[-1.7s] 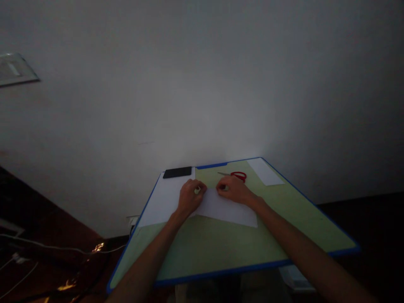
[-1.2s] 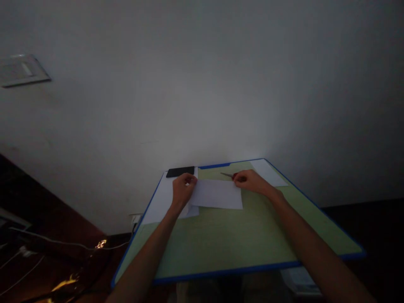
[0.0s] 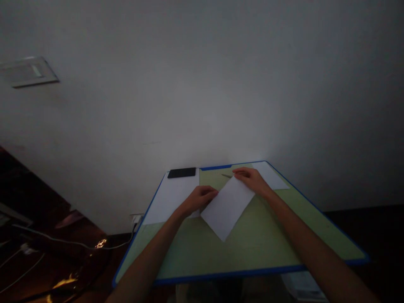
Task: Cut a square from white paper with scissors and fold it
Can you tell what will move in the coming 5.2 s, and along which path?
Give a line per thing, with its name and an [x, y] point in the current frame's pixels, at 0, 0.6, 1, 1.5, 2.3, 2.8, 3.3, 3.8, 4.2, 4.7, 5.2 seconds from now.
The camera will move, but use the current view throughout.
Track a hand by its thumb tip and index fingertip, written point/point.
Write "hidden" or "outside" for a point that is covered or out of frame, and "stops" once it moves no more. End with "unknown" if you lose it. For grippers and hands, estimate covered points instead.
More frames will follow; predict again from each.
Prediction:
white paper sheet: [228, 206] [212, 229] [214, 229] [230, 200] [232, 177] [227, 197] [229, 207] [226, 206] [221, 202] [216, 190] [218, 186]
left hand: [216, 193]/[218, 197] [216, 194]/[218, 196] [213, 195]/[215, 197] [213, 196]/[214, 199] [208, 181]/[202, 176] [209, 186]/[207, 184] [215, 192]/[217, 189] [213, 191]/[215, 192] [209, 187]/[209, 188] [201, 182]/[201, 182] [204, 180]/[202, 178]
right hand: [235, 176]/[233, 172] [217, 192]/[217, 193] [218, 189]/[218, 191] [238, 171]/[237, 172] [249, 167]/[248, 169] [239, 176]/[238, 172] [221, 191]/[219, 192] [228, 192]/[226, 192] [239, 189]/[238, 191] [245, 182]/[245, 185] [235, 177]/[235, 174]

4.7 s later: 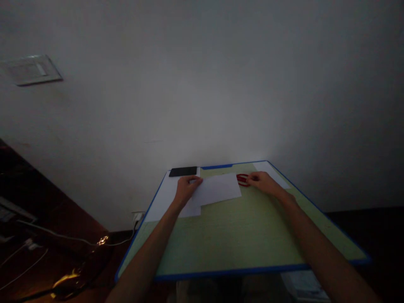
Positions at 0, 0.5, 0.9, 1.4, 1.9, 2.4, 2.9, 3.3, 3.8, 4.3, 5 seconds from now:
white paper sheet: [217, 189] [219, 185] [218, 185] [225, 190] [222, 199] [225, 203] [223, 203] [222, 194] [226, 188] stops
left hand: [202, 180]/[202, 181] [205, 178]/[202, 176] [204, 177]/[202, 174] [215, 187]/[213, 183] [215, 183]/[212, 186] [219, 188]/[216, 185] [214, 182]/[214, 186] [217, 185]/[215, 186] [216, 185]/[214, 187] [216, 186]/[214, 186] [215, 183]/[212, 185]
right hand: [245, 181]/[246, 184] [236, 176]/[236, 173] [233, 176]/[233, 170] [238, 170]/[238, 168] [228, 178]/[226, 175] [223, 183]/[223, 181] [224, 181]/[222, 179] [225, 182]/[225, 173] [230, 176]/[231, 169] [229, 175]/[235, 165] [227, 181]/[227, 175]

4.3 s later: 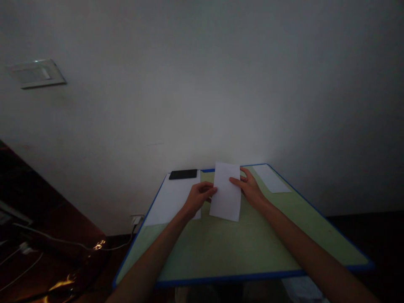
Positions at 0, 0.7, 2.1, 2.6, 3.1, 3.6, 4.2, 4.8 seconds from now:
white paper sheet: [226, 191] [225, 191] [226, 195] [218, 178] [226, 184] [226, 192] [216, 186] [218, 181]
left hand: [218, 190]/[216, 190] [216, 187]/[213, 189] [210, 184]/[213, 177] [208, 180]/[208, 181] [216, 185]/[214, 185] [213, 186]/[212, 184] [209, 188]/[209, 188] [207, 178]/[213, 179]
right hand: [231, 179]/[236, 168] [228, 184]/[229, 178] [228, 184]/[222, 180] [228, 185]/[231, 188] [229, 182]/[228, 176] [229, 183]/[226, 179] [229, 201]/[219, 178] [224, 186]/[224, 178]

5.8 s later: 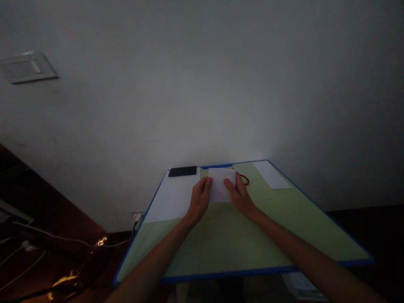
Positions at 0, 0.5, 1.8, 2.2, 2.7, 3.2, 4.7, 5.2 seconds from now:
white paper sheet: [221, 184] [221, 185] [220, 193] [221, 195] [220, 196] [221, 197] [219, 195] [218, 191]
right hand: [226, 180]/[226, 171] [226, 180]/[227, 169] [224, 184]/[223, 179] [223, 184]/[224, 187] [221, 185]/[223, 187] [222, 185]/[225, 188] [225, 187]/[232, 192] [225, 183]/[230, 169]

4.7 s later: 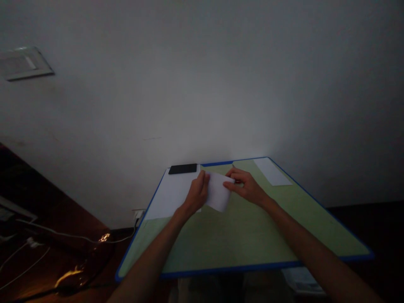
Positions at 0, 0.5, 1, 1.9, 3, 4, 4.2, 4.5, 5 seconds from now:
white paper sheet: [218, 191] [218, 187] [213, 181] [222, 172] [226, 191] [226, 193] stops
left hand: [209, 175]/[208, 183] [207, 174]/[206, 181] [200, 171]/[200, 179] [213, 176]/[210, 178] [218, 183]/[218, 179] [220, 182]/[219, 182] stops
right hand: [224, 184]/[232, 189] [225, 180]/[230, 166] [216, 192]/[216, 187] [226, 176]/[227, 167] [229, 181]/[223, 178] [225, 182]/[217, 177] stops

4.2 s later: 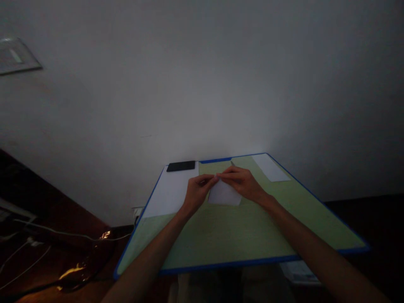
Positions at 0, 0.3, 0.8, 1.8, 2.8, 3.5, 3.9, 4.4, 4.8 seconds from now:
left hand: [218, 179]/[218, 179] [219, 180]/[218, 178] [218, 179]/[219, 179] [210, 173]/[209, 168] [211, 173]/[209, 171] [211, 174]/[211, 171] [214, 177]/[213, 174] [220, 184]/[220, 186] [216, 179]/[215, 181]
right hand: [224, 180]/[215, 176] [223, 180]/[214, 175] [223, 180]/[215, 175] [227, 174]/[223, 171] [228, 176]/[223, 173] [229, 176]/[224, 173] [229, 178]/[223, 176] [226, 182]/[220, 178] [225, 178]/[227, 180]

